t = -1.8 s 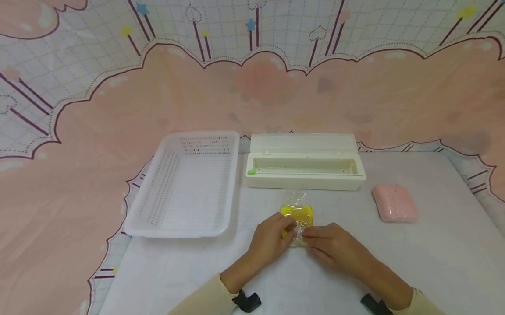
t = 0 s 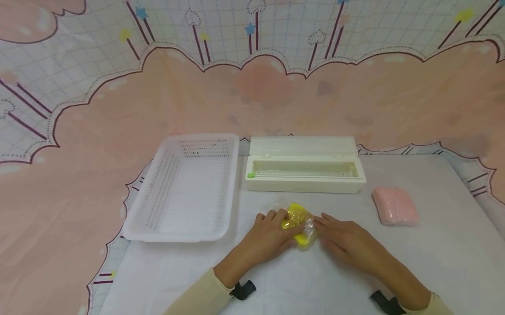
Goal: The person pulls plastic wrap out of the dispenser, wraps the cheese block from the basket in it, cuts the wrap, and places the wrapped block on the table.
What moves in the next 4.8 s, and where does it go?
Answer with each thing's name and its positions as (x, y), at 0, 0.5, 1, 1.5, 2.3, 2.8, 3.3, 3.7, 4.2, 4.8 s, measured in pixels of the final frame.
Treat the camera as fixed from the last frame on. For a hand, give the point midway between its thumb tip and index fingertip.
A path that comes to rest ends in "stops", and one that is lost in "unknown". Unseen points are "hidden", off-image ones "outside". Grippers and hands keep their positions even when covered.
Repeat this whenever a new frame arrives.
left hand: (295, 235) (296, 227) (297, 226) (295, 224) (281, 227) (287, 245) (291, 246) (290, 236) (288, 240) (287, 240)
right hand: (312, 234) (314, 232) (314, 233) (313, 234) (308, 242) (300, 249) (300, 244) (297, 238) (301, 246) (304, 249)

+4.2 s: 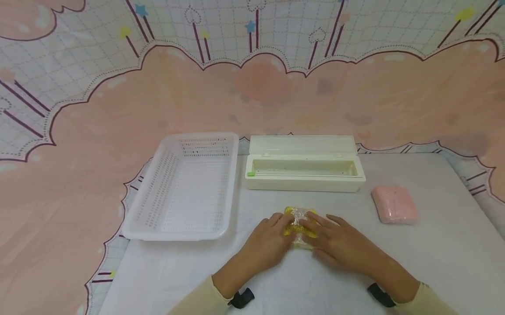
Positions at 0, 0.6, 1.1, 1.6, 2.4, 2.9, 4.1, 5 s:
yellow cheese block in plastic wrap: (301, 227) (301, 227) (301, 228) (305, 236) (310, 232) (320, 230) (352, 207) (351, 207)
left hand: (288, 239) (287, 238) (286, 239) (292, 230) (294, 220) (303, 219) (337, 208) (336, 210)
right hand: (301, 245) (304, 248) (302, 241) (305, 224) (311, 216) (321, 219) (357, 204) (357, 204)

